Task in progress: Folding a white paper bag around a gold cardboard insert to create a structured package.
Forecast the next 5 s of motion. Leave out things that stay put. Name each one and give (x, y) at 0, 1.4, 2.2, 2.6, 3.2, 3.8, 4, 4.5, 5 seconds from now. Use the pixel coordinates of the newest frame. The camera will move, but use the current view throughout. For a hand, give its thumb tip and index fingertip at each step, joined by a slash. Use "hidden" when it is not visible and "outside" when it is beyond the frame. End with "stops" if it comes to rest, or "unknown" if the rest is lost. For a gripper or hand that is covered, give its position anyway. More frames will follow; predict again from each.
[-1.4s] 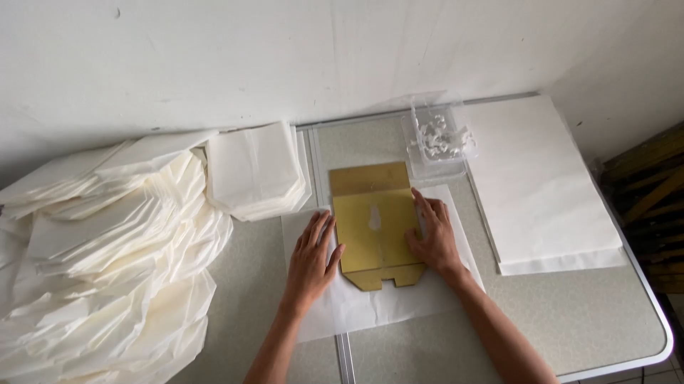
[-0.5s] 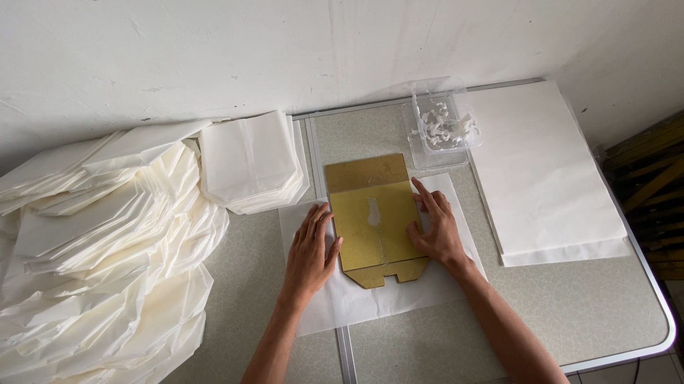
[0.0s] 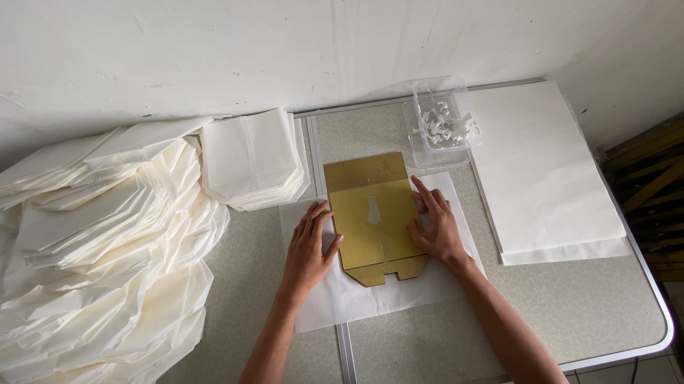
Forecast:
white paper sheet: (382, 253) (380, 249) (364, 256) (363, 255) (363, 254) (360, 251) (360, 252) stops
left hand: (343, 238)/(333, 215) (360, 276)/(334, 213) (359, 278)/(333, 211) (360, 278)/(332, 211) (359, 277)/(333, 215) (363, 265)/(354, 228) (362, 264)/(354, 229) (363, 253)/(354, 222) (402, 290)/(392, 237)
right hand: (416, 226)/(414, 180) (414, 216)/(414, 180) (402, 225)/(395, 176) (395, 220)/(380, 207) (409, 214)/(399, 185) (398, 223)/(380, 192) (402, 229)/(378, 193) (398, 225)/(384, 193) (388, 243)/(388, 192)

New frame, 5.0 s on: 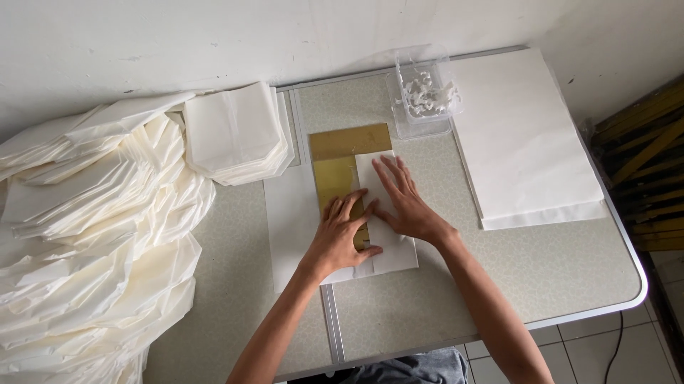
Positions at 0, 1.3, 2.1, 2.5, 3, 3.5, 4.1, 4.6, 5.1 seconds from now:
left hand: (385, 256)/(376, 205) (376, 177)/(385, 156) (375, 199)/(370, 169) (372, 232)/(359, 188) stops
right hand: (373, 212)/(371, 161) (388, 159)/(408, 126) (410, 262)/(405, 208) (403, 185)/(400, 155) (418, 130)/(435, 104) (375, 165)/(365, 152) (375, 167)/(360, 163) stops

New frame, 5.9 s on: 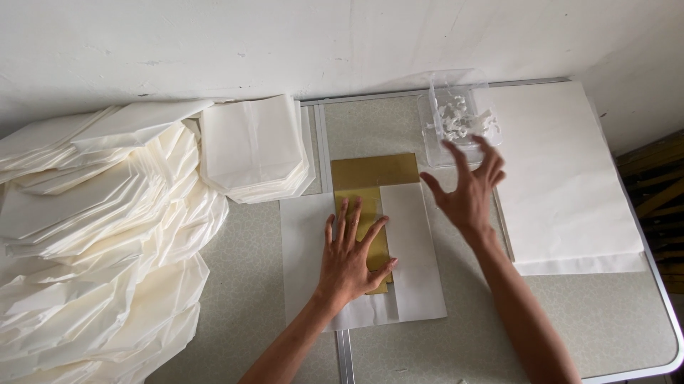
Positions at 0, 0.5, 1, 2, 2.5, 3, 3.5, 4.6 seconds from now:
clear plastic container with white bits: (465, 117) (465, 117) (451, 127) (454, 120) stops
right hand: (423, 170)/(444, 142) (450, 158)/(477, 134) (445, 172)/(446, 149) (399, 211)/(385, 203) (400, 213)/(381, 195) (402, 214)/(381, 199) (414, 211)/(400, 181) (410, 219)/(397, 187)

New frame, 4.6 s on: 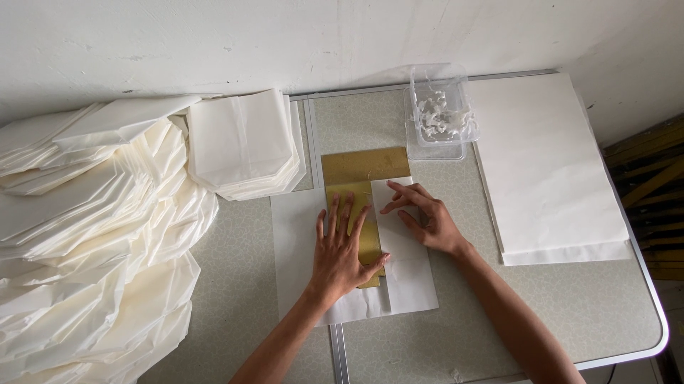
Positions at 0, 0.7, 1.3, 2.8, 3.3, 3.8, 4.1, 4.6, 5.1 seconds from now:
left hand: (389, 261)/(368, 208) (389, 260)/(376, 213) (389, 260)/(373, 211) (389, 264)/(368, 208) (391, 259)/(379, 218) (392, 259)/(372, 212) (392, 258)/(372, 208) (393, 258)/(380, 213) (398, 271)/(381, 213)
right hand: (400, 213)/(387, 181) (402, 217)/(383, 196) (402, 231)/(383, 234) (404, 241)/(377, 231) (405, 218)/(389, 212) (399, 234)/(383, 236) (401, 237)/(385, 241) (402, 237)/(382, 231) (404, 244)/(387, 246)

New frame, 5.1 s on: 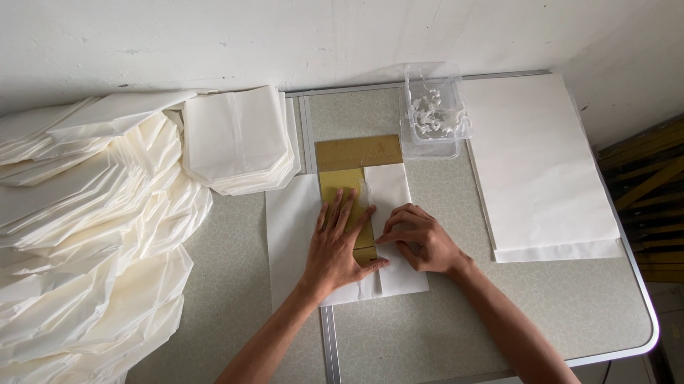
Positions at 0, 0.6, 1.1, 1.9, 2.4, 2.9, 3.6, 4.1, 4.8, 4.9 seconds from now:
left hand: (391, 267)/(375, 209) (391, 268)/(373, 209) (393, 276)/(373, 209) (387, 265)/(372, 210) (368, 238)/(373, 209) (370, 238)/(374, 209) (365, 232)/(374, 208) stops
right hand: (397, 240)/(380, 242) (401, 241)/(375, 233) (401, 241)/(378, 240) (402, 249)/(372, 239) (406, 255)/(387, 263) (407, 256)/(383, 262) (401, 282)/(370, 278) (391, 275)/(383, 279) (391, 271)/(373, 269) (390, 279)/(373, 279)

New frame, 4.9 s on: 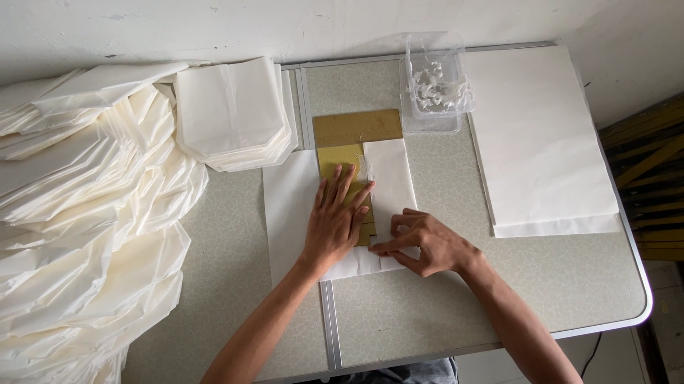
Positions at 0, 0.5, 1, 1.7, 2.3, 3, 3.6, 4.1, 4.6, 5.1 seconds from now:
white paper sheet: (344, 208) (344, 208) (344, 208) (344, 208) (344, 208) (361, 212) (366, 212) (373, 212) stops
left hand: (366, 206)/(374, 184) (366, 207)/(374, 185) (367, 207)/(374, 184) (366, 205)/(374, 184) (341, 190)/(349, 173) (288, 181)/(281, 168) (264, 191)/(275, 166) (285, 188)/(292, 166) (328, 190)/(332, 157) (363, 182)/(350, 149)
right hand: (391, 253)/(373, 253) (390, 249)/(383, 252) (392, 250)/(376, 254) (397, 239)/(374, 236) (396, 208)/(385, 176) stops

